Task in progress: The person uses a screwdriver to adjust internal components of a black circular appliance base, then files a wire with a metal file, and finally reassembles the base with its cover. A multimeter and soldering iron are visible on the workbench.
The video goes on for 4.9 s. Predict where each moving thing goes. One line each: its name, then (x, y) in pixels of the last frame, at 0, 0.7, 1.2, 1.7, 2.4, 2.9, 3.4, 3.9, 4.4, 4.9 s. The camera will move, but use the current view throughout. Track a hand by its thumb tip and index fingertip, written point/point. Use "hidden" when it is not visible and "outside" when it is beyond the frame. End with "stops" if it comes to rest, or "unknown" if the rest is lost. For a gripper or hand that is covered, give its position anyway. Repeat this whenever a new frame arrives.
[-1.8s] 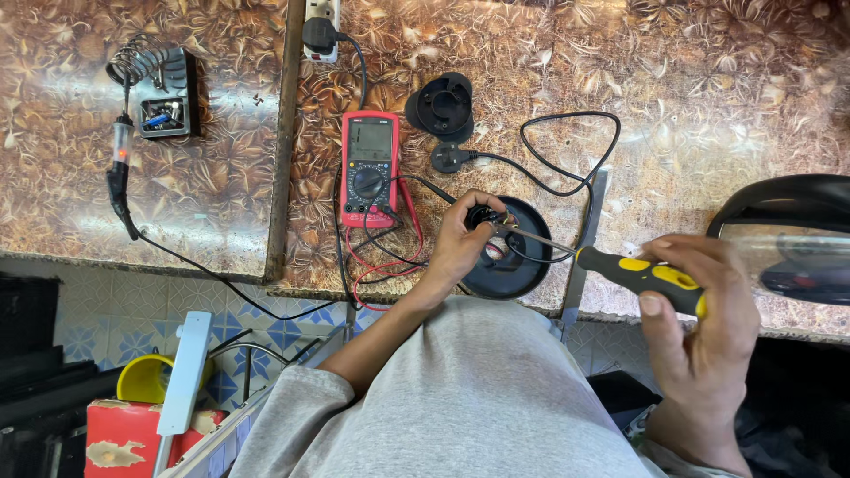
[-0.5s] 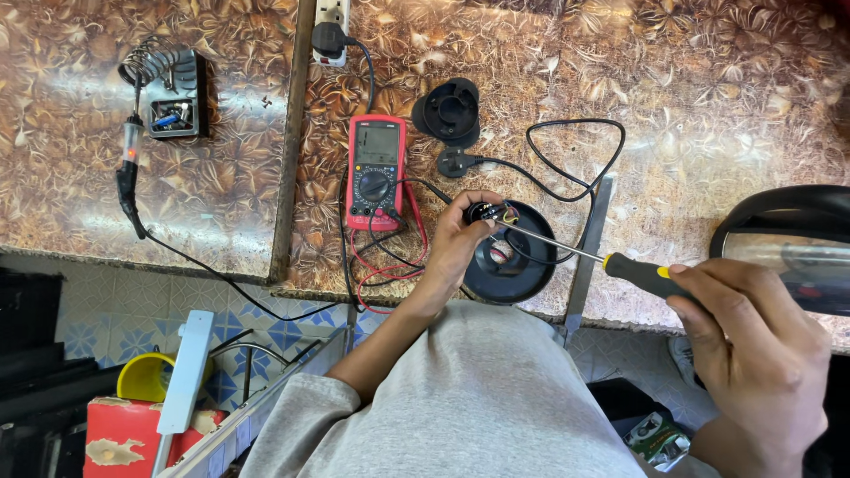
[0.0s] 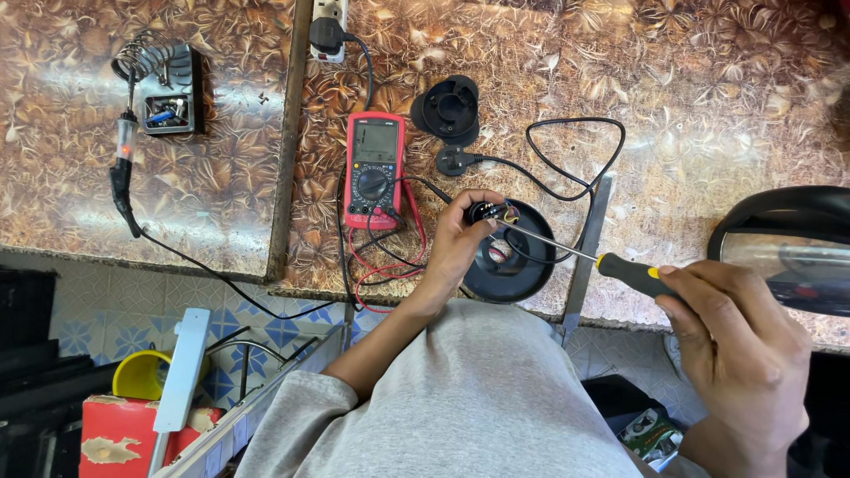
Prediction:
black and yellow screwdriver: (619, 270) (617, 269) (613, 274) (615, 276) (634, 262) (606, 271) (600, 278) (600, 278) (585, 292) (592, 288)
right hand: (666, 299)/(666, 270) (663, 301)/(664, 271) (651, 308)/(650, 282) (649, 313)/(650, 283) (663, 283)/(685, 250) (642, 309)/(654, 273) (639, 323)/(625, 291) (608, 312)/(624, 274) (615, 355)/(585, 325) (611, 337)/(602, 306)

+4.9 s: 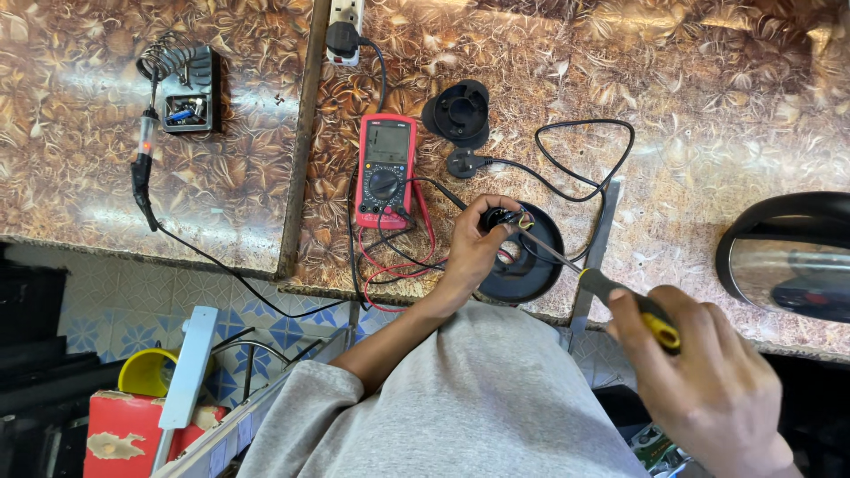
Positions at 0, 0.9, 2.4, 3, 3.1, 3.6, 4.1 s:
black and yellow screwdriver: (599, 285) (600, 289) (624, 276) (623, 277) (623, 277) (613, 284) (608, 285)
left hand: (509, 226)/(515, 209) (506, 225)/(512, 208) (494, 213)/(512, 203) stops
right hand: (617, 334)/(609, 303) (602, 326)/(618, 297) (666, 299)/(674, 292) (666, 299)/(674, 292) (666, 300)/(675, 294) (636, 323)/(656, 297) (639, 326)/(632, 307)

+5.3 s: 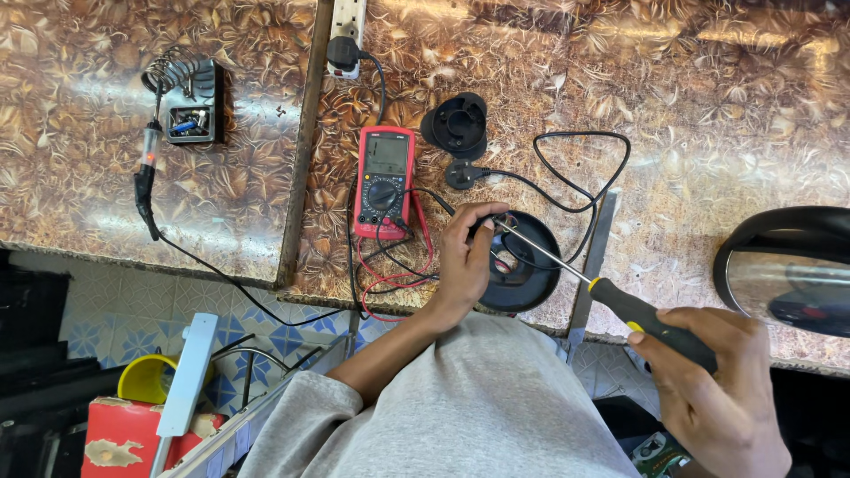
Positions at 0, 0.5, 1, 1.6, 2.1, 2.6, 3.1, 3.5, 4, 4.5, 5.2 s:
black and yellow screwdriver: (611, 296) (616, 287) (612, 287) (611, 290) (624, 289) (629, 278) (653, 274) (622, 211) (590, 215) (616, 220) (689, 234)
small black connector with wires: (487, 226) (491, 226) (493, 225) (493, 225) (494, 222) (492, 221) (489, 221) (490, 203) (492, 187) (504, 168) (498, 160)
left hand: (486, 222)/(506, 208) (486, 224)/(506, 208) (489, 221)/(508, 207) (490, 221)/(510, 209) (490, 220)/(510, 206) (490, 219)/(510, 205) (488, 217)/(502, 202) (492, 185)/(505, 168) (493, 147)/(499, 155) (519, 130)/(523, 140) (500, 122)/(503, 141)
right hand: (649, 347)/(640, 333) (659, 343)/(668, 310) (667, 341)/(661, 311) (652, 352)/(668, 317) (690, 339)/(674, 316) (666, 328)/(708, 296) (718, 316)/(714, 309) (667, 245)/(675, 243) (625, 241)/(627, 238) (655, 252)/(659, 249) (697, 275)/(709, 278)

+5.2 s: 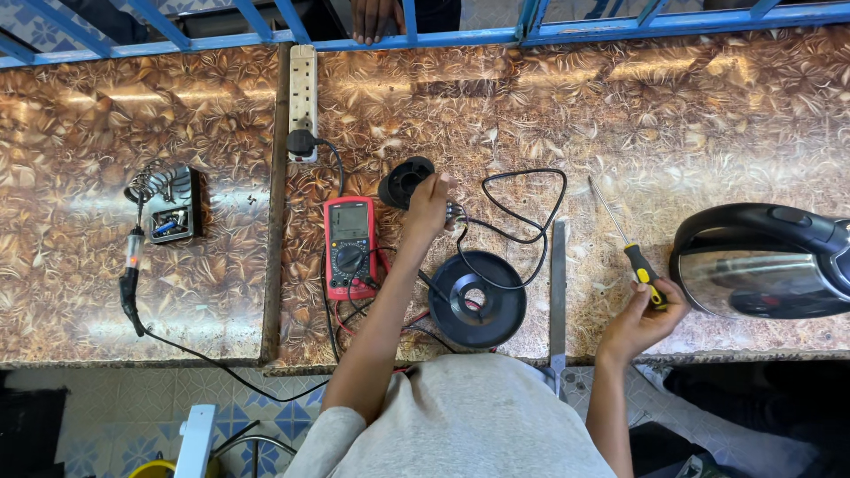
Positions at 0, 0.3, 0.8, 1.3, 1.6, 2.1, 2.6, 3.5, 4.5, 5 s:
black and yellow screwdriver: (632, 250) (611, 246) (608, 237) stops
flat metal file: (558, 297) (558, 297) (558, 297) (558, 297) (558, 297) (558, 297) (559, 289) (605, 262) (493, 286) (496, 288)
small black connector with wires: (450, 211) (441, 256) (465, 280) (460, 273) (470, 277) (474, 251) (440, 238) (441, 225) (456, 237) (452, 236)
left hand: (445, 179)/(452, 194) (438, 231)/(460, 227) (466, 259)/(469, 264) (449, 246)/(463, 256) (461, 259)/(453, 263) (466, 266)/(469, 264) (449, 254)/(450, 253) (430, 255)/(451, 263) (482, 287)/(491, 296) (482, 284)/(490, 292)
right hand: (651, 285)/(661, 287) (610, 279)/(619, 269) (483, 270)/(476, 269) (481, 291)/(476, 284) (488, 275)/(487, 271) (473, 275)/(472, 270) (550, 313)/(588, 291) (589, 318)/(608, 298) (520, 339)/(510, 305) (524, 342)/(516, 307)

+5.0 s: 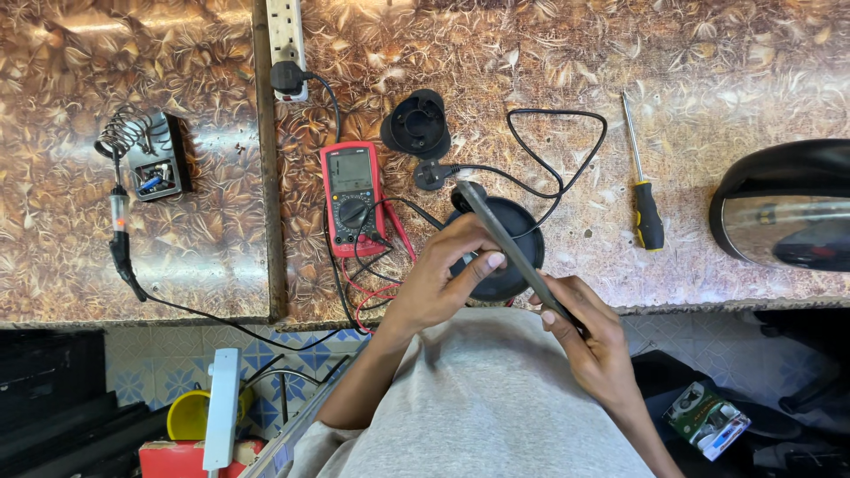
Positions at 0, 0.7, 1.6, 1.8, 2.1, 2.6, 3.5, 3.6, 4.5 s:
flat metal file: (514, 252) (521, 248) (520, 250) (525, 249) (515, 237) (546, 209) (539, 243) (536, 246) (563, 191)
small black connector with wires: (465, 198) (480, 205) (474, 201) (481, 207) (481, 206) (469, 191) (513, 246) (510, 247) (497, 228)
left hand: (499, 255)/(508, 260) (518, 266)/(523, 265) (515, 268)/(518, 269) (522, 273)/(529, 272) (518, 267)/(528, 265) (463, 225)/(493, 218) (521, 273)/(528, 292) (519, 272)/(528, 290) (522, 262)/(540, 265)
right hand: (545, 312)/(536, 273) (545, 309)/(538, 270) (550, 317)/(537, 276) (553, 325)/(543, 280) (539, 310)/(534, 262) (560, 294)/(560, 249) (524, 285)/(528, 274) (523, 284)/(526, 275) (565, 267)/(556, 226)

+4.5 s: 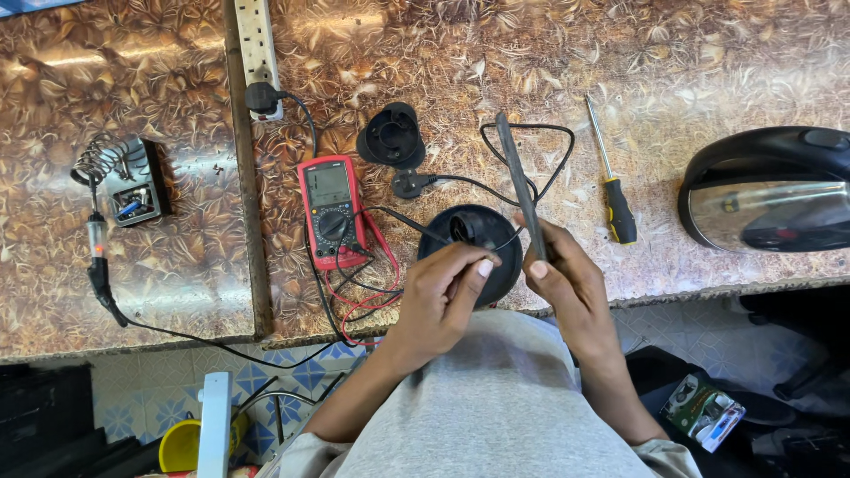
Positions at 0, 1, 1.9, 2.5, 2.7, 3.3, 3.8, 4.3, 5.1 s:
flat metal file: (522, 190) (493, 226) (481, 223) (485, 210) (497, 183) (481, 190) (496, 208) (490, 214) (518, 198)
small black connector with wires: (462, 230) (460, 214) (462, 208) (463, 205) (479, 215) (470, 213) (469, 212) (471, 211) (475, 209)
black circular kettle base: (470, 254) (453, 268) stops
left hand: (488, 261)/(505, 262) (478, 241)/(491, 246) (464, 230)/(484, 243) (474, 231)/(494, 242) (489, 238)/(509, 245) (485, 235)/(494, 259) (479, 234)/(495, 244) (476, 233)/(492, 247) (475, 227)/(498, 230)
right hand: (533, 264)/(523, 225) (508, 275)/(518, 228) (504, 285)/(507, 239) (508, 284)/(505, 240) (512, 262)/(514, 217) (508, 262)/(506, 220) (508, 265)/(526, 218) (505, 263)/(517, 221) (515, 264)/(543, 223)

